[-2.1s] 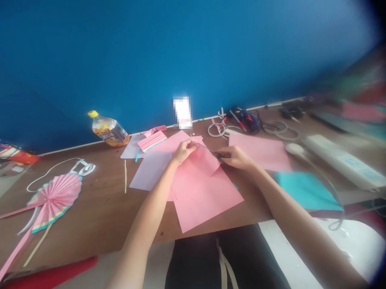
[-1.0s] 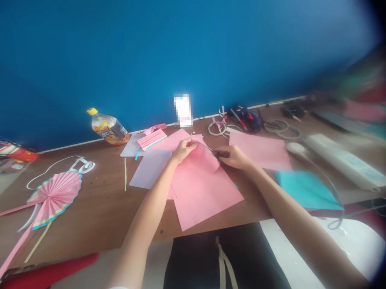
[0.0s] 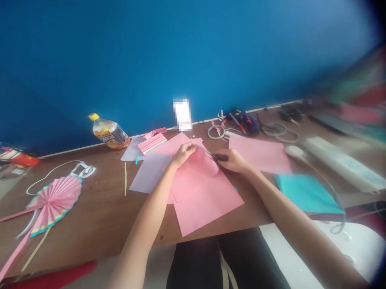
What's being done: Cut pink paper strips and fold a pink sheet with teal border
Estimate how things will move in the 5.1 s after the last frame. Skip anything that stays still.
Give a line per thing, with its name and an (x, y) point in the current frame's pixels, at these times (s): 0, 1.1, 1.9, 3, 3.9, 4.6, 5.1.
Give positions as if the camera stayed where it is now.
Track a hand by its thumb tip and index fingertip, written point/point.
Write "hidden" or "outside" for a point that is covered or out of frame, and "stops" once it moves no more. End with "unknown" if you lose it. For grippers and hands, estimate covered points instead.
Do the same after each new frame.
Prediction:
black-handled scissors: (217, 157) (217, 156) (218, 155) (217, 153) (217, 154) (216, 153) (218, 148)
left hand: (198, 147)/(196, 151) (197, 147)/(195, 151) (197, 146)/(196, 151) (196, 145)/(194, 151) (202, 148)/(201, 139) (198, 143)/(197, 148) (177, 134)/(175, 145)
right hand: (218, 161)/(212, 156) (219, 161)/(211, 156) (220, 159)/(211, 153) (221, 159)/(212, 153) (221, 159)/(213, 153) (222, 158)/(214, 149) (223, 155)/(218, 145)

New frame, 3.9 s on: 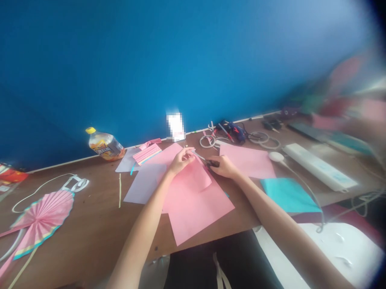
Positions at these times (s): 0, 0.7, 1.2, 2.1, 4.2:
black-handled scissors: (208, 162) (207, 162) (209, 157) (214, 155) (213, 156)
pink sheet with teal border: (188, 176) (188, 175) (186, 174) (186, 174) (181, 179)
left hand: (194, 157)/(193, 149) (190, 153)/(190, 157) (170, 145)/(169, 155) (171, 149)/(170, 150) (173, 138)/(183, 139)
right hand: (212, 167)/(205, 161) (213, 166)/(205, 158) (214, 163)/(209, 154) (216, 160)/(215, 154) (205, 166)/(197, 165)

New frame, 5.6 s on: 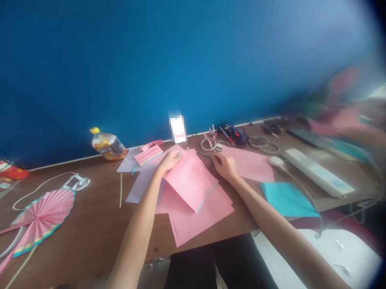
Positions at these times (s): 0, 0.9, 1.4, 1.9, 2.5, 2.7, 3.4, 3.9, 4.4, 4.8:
pink sheet with teal border: (191, 181) (196, 183) (195, 183) (194, 181) (192, 180) (184, 177) (194, 188) (191, 173) (192, 176) (190, 180)
thin white tape roll: (209, 144) (209, 144) (209, 144) (209, 144) (209, 144) (209, 144) (209, 144) (210, 144) (212, 143) (201, 138)
left hand: (184, 155)/(181, 159) (184, 157)/(183, 161) (185, 156)/(183, 162) (183, 155)/(180, 161) (173, 145)/(175, 146) (154, 142)/(158, 143) (154, 144)/(163, 144) (179, 155)/(180, 154) (176, 158)/(180, 154) (175, 160)/(180, 156)
right hand: (215, 158)/(212, 158) (216, 147)/(214, 147) (212, 150)/(209, 148) (215, 150)/(211, 149) (210, 150)/(204, 148) (206, 150)/(202, 150) (188, 161)/(184, 163) (203, 146)/(201, 147) (208, 137)/(207, 137) (207, 128)/(205, 132)

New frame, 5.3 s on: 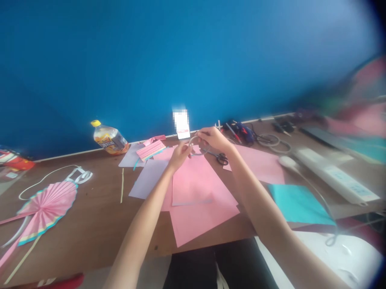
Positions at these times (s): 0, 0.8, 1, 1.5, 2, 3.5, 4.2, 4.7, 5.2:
thin white tape roll: (198, 145) (193, 152) (194, 155) (190, 149) (198, 149) (199, 144) (204, 146) (210, 146) (218, 150)
left hand: (192, 147)/(193, 144) (193, 149)/(192, 147) (192, 149)/(193, 153) (189, 147)/(189, 150) (193, 153)/(192, 150) (192, 151)/(191, 152) (190, 151)/(190, 153) (185, 147)/(184, 148) (168, 159)/(170, 151)
right hand: (198, 134)/(199, 141) (196, 148)/(190, 144) (194, 146)/(190, 145) (192, 147)/(186, 142) (200, 142)/(196, 140) (204, 137)/(200, 134) (202, 140)/(196, 138) (203, 140)/(203, 143) (214, 141)/(214, 144)

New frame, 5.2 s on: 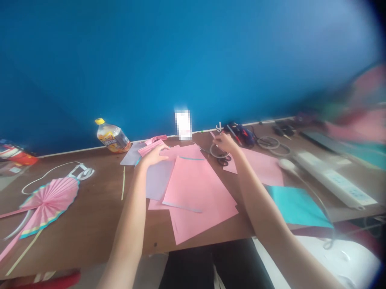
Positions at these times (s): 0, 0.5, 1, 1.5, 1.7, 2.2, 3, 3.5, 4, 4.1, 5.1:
pink sheet with teal border: (185, 184) (185, 184) (184, 183) (182, 182) (181, 179) (203, 169) (194, 177) (195, 178) (193, 180) (193, 181) (188, 187)
narrow teal paper strip: hidden hidden hidden hidden hidden (165, 144) (166, 148) (166, 149) (166, 147) (169, 144) (189, 144)
plain pink paper sheet: (171, 173) (171, 173) (171, 173) (169, 171) (172, 172) (187, 167) (204, 189) (204, 192) (204, 194) (206, 195) (203, 200)
left hand: (168, 158)/(171, 151) (161, 164)/(166, 156) (161, 159)/(160, 159) (169, 158)/(164, 154) (176, 156)/(169, 151) (168, 149)/(169, 149) (167, 159)/(169, 158) (162, 150)/(164, 150) (163, 145)/(166, 146) (166, 144)/(169, 144) (182, 152)/(184, 150)
right hand: (214, 142)/(215, 145) (193, 152)/(191, 147) (187, 165)/(188, 146) (186, 164)/(187, 147) (187, 161)/(186, 147) (203, 150)/(198, 142) (198, 155)/(193, 143) (199, 157)/(190, 144) (200, 155)/(192, 149) (198, 156)/(191, 153) (213, 154)/(212, 152)

